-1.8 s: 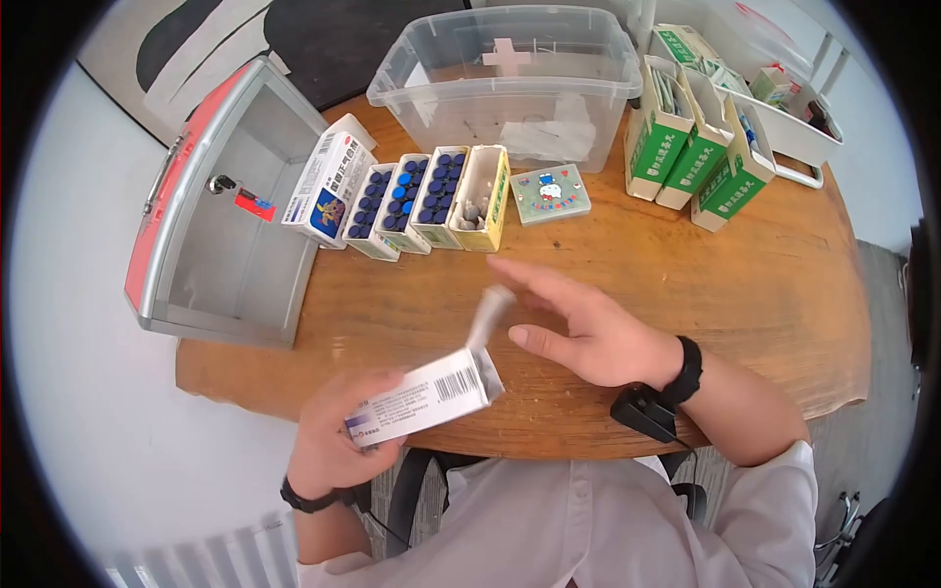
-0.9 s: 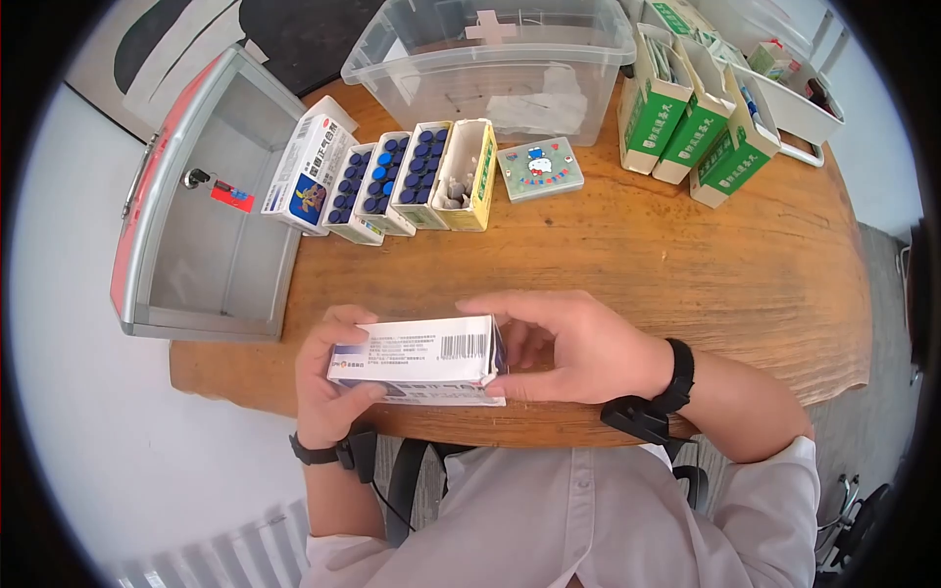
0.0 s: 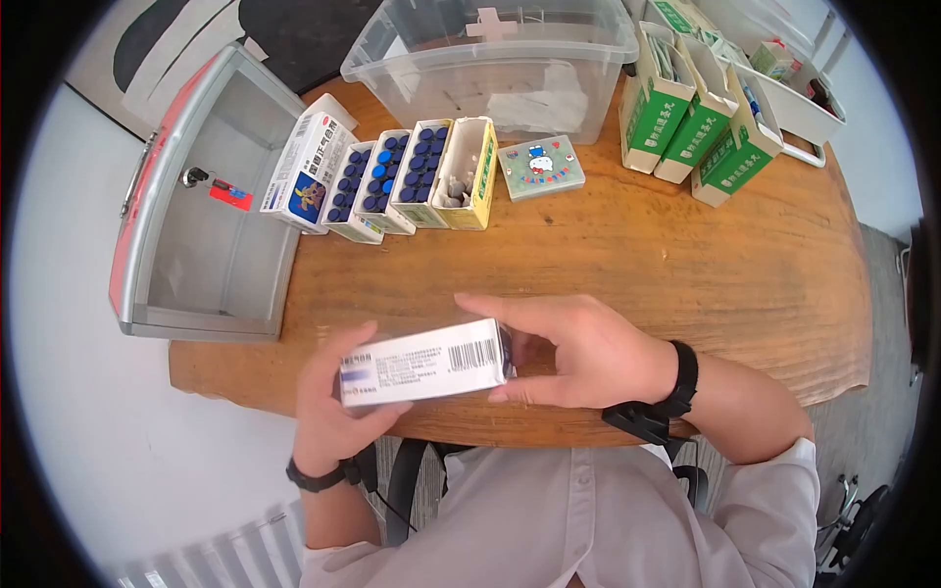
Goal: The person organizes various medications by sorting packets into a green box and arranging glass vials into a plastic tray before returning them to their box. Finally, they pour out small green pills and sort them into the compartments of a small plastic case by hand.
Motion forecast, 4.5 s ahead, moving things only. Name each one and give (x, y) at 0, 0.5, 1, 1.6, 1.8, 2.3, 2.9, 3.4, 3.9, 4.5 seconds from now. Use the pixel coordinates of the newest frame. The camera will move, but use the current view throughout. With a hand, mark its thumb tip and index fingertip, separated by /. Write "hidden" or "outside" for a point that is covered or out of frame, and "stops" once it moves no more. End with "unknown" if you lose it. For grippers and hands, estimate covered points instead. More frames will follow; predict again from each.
white and blue medicine box: (423, 363) (260, 282) (274, 203) (323, 194) stops
white and green open vial box: (353, 193) (353, 193) (353, 193) (353, 193) (350, 193) (339, 298) (574, 323) (597, 272) (629, 286) (609, 274)
left hand: (395, 402)/(362, 334) (261, 341)/(227, 320) (284, 238)/(245, 240) (321, 255)/(299, 230) (354, 236)/(345, 214) (342, 349)/(312, 350) (572, 372)/(597, 279) (585, 330)/(587, 242) (548, 327)/(538, 281) (539, 308)/(521, 266)
right hand: (498, 403)/(463, 289) (521, 389)/(484, 284) (599, 367)/(565, 294) (603, 366)/(566, 295) (603, 367)/(567, 296) (598, 361)/(567, 297) (577, 276)/(575, 245) (604, 218)/(593, 255) (636, 229)/(641, 270) (602, 228)/(600, 239)

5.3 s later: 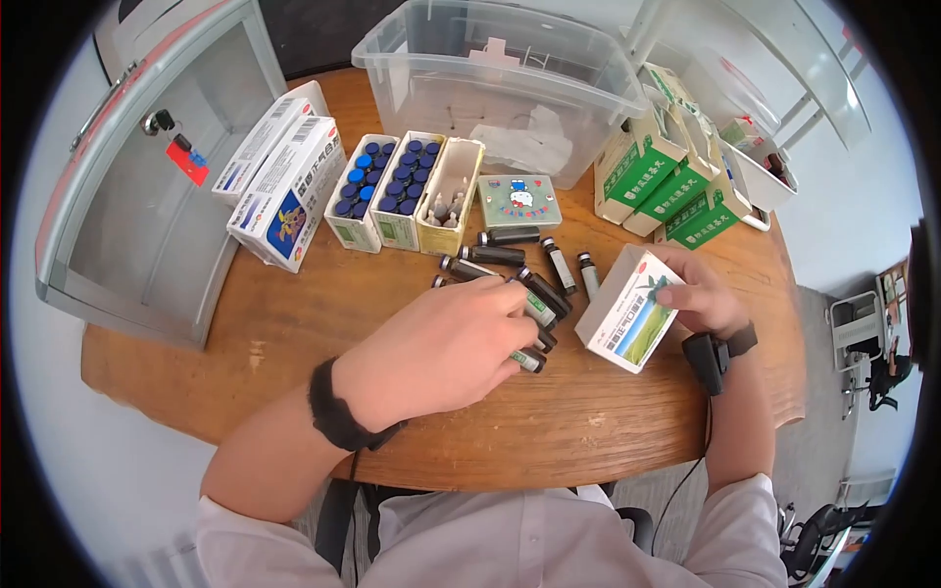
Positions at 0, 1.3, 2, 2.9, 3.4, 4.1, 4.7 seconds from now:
white and green open vial box: (631, 309) (627, 329) (607, 330) stops
dark glass vial with blue cap: (523, 357) (592, 348) (575, 335) (567, 347) hidden hidden hidden
dark glass vial with blue cap: (537, 337) (532, 337) (553, 354) (563, 334) hidden hidden hidden
dark glass vial with blue cap: (453, 287) hidden hidden (464, 304) (584, 338) (592, 333) hidden
dark glass vial with blue cap: (470, 270) (470, 270) (470, 270) (470, 270) (470, 270) (558, 340) (570, 341)
left hand: (513, 366)/(513, 347) (516, 347)/(538, 330) (535, 366)/(556, 345) (447, 319)/(453, 295) (543, 376)/(575, 348) (529, 356)/(557, 333) (511, 342)/(578, 318)
right hand: (657, 299)/(618, 266) (634, 347)/(629, 296) (614, 354)/(618, 294) (617, 362)/(617, 299) stops

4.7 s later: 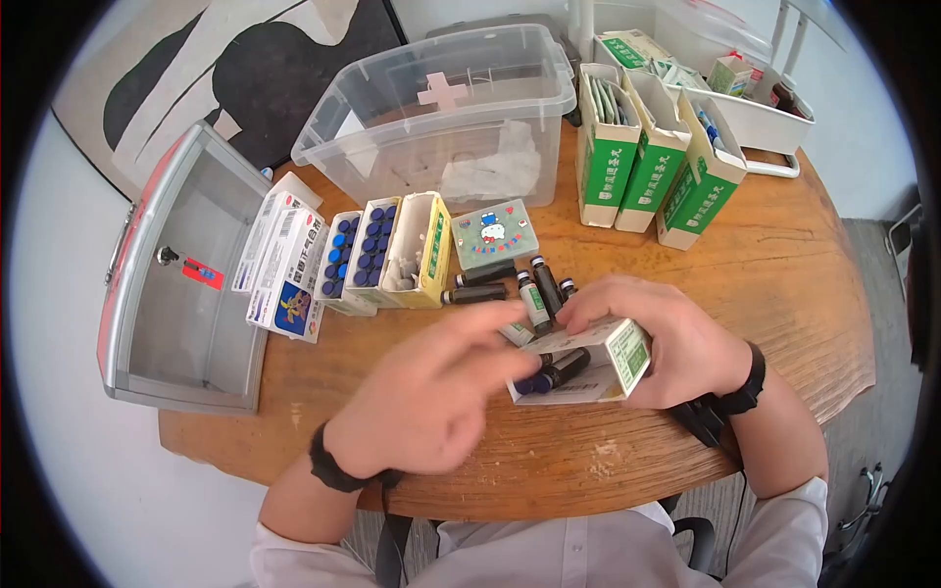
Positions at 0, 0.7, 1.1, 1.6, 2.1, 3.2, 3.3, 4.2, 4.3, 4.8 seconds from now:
dark glass vial with blue cap: (516, 334) (468, 337) (575, 377) hidden hidden hidden hidden hidden hidden hidden
dark glass vial with blue cap: (475, 294) (475, 294) (475, 294) (502, 374) hidden hidden hidden hidden hidden hidden
dark glass vial with blue cap: (487, 273) (487, 273) (487, 273) (487, 273) (487, 273) (566, 366) hidden hidden hidden hidden
dark glass vial with blue cap: (532, 301) (532, 301) (532, 301) (532, 301) (532, 301) (532, 301) (532, 301) (502, 329) (501, 325) (574, 347)
left hand: (474, 390)/(530, 360) (461, 358)/(462, 319) (468, 360)/(498, 333) (483, 388)/(493, 364) (456, 340)/(504, 311) (533, 415)/(586, 412) (519, 398)/(578, 385) (493, 335)/(507, 314) (499, 346)/(511, 316) (565, 379)/(596, 359)

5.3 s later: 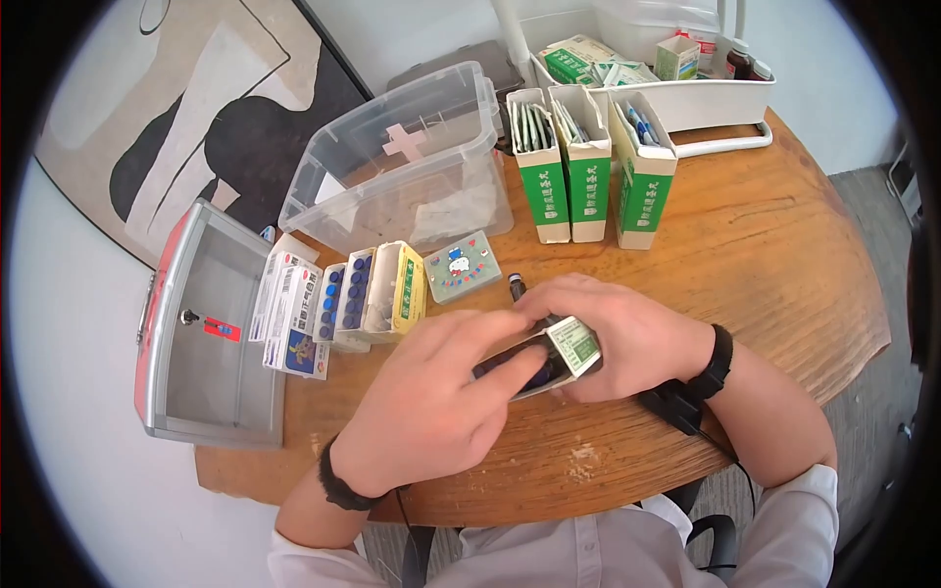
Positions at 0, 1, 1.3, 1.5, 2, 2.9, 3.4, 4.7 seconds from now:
white and green open vial box: (541, 360) (538, 366) (538, 364) (549, 360) (551, 380) (541, 369) (310, 404) (308, 307)
dark glass vial with blue cap: (519, 290) (495, 352) (461, 353) (540, 361) hidden hidden hidden hidden
left hand: (487, 386)/(536, 353) (484, 368)/(498, 335) (464, 372)/(472, 330) (523, 396)/(548, 384) (509, 339)/(534, 310) (542, 396)/(557, 344) (329, 432)/(305, 426) (329, 358)/(321, 348)
right hand: (562, 385)/(528, 329) (576, 382)/(540, 341) (577, 381)/(539, 336) (571, 385)/(536, 337) (575, 389)/(543, 347) (569, 389)/(537, 333) (554, 405)/(518, 333) (554, 400)/(526, 341)

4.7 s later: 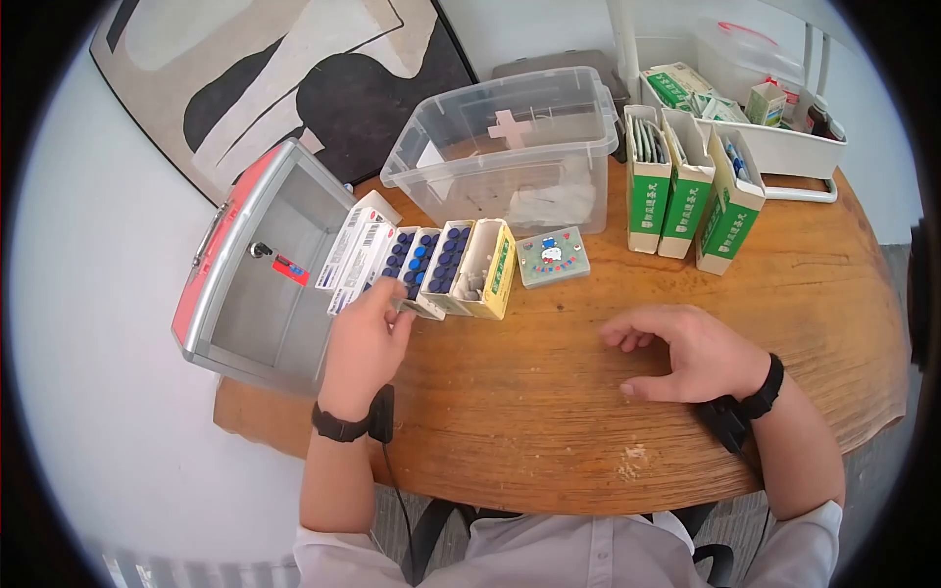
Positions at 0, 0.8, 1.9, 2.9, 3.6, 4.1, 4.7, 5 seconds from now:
white and green open vial box: (422, 272) (570, 409) (652, 377) (626, 341) (623, 373) (628, 373) stops
dark glass vial with blue cap: hidden hidden (533, 391) (539, 354) (597, 404) (601, 404) (609, 397) (609, 397)
dark glass vial with blue cap: hidden hidden (573, 346) (573, 346) (520, 354) (600, 396) (604, 390) (605, 387)
dark glass vial with blue cap: hidden hidden (580, 336) (580, 336) (580, 336) (580, 336) (568, 372) (556, 371)
left hand: (404, 319)/(398, 307) (537, 453)/(519, 424) (543, 407)/(536, 362) (537, 375)/(537, 352) (524, 360)/(515, 343) (553, 406)/(562, 395) (545, 384)/(560, 362) (544, 383)/(538, 352)
right hand: (625, 394)/(609, 335) (612, 441)/(586, 361) (651, 351)/(625, 296) (655, 352)/(630, 278) (652, 388)/(627, 339) (658, 397)/(628, 352) stops

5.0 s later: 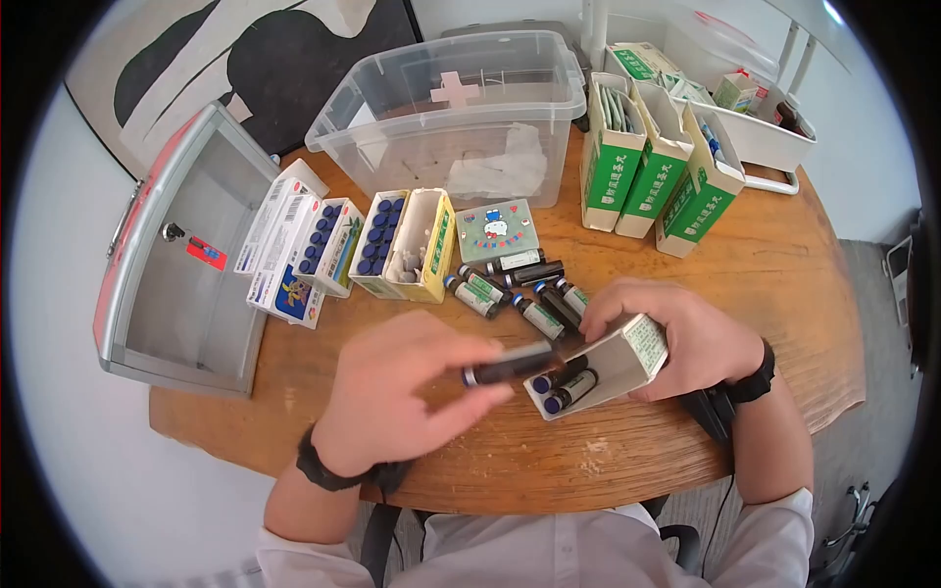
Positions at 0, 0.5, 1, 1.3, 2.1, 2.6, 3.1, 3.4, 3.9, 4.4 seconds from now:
white and green open vial box: (597, 366) (603, 374) (604, 375) (605, 369) (600, 371) (611, 369) (609, 386) (610, 372) (607, 380) (604, 370)
dark glass vial with blue cap: (509, 365) (576, 398) hidden hidden hidden hidden hidden hidden hidden hidden
dark glass vial with blue cap: (538, 316) (538, 316) (522, 360) (582, 370) (578, 371) hidden hidden hidden hidden hidden
dark glass vial with blue cap: (470, 295) (470, 295) (470, 295) (470, 295) (466, 349) (606, 384) (607, 403) hidden hidden hidden
dark glass vial with blue cap: (484, 285) (484, 285) (484, 285) (484, 285) (484, 285) (484, 285) (481, 331) (589, 388) hidden hidden
dark glass vial with blue cap: (559, 307) (559, 307) (559, 307) (559, 307) (559, 307) (559, 307) (559, 307) (559, 307) (552, 335) (541, 373)
left hand: (497, 381)/(489, 345) (484, 347)/(528, 313) (504, 377)/(522, 358) (542, 408)/(560, 395) (455, 360)/(468, 341) (565, 434)/(592, 416) (473, 344)/(491, 318) (561, 425)/(585, 396) (529, 339)/(568, 308) (511, 390)/(537, 355)
right hand: (620, 391)/(594, 337) (631, 401)/(597, 347) (630, 404)/(599, 348) (626, 396)/(597, 342) (625, 396)/(596, 345) (628, 396)/(600, 344) (634, 409)/(604, 358) (633, 401)/(598, 349) (633, 402)/(602, 353) (626, 391)/(602, 341)

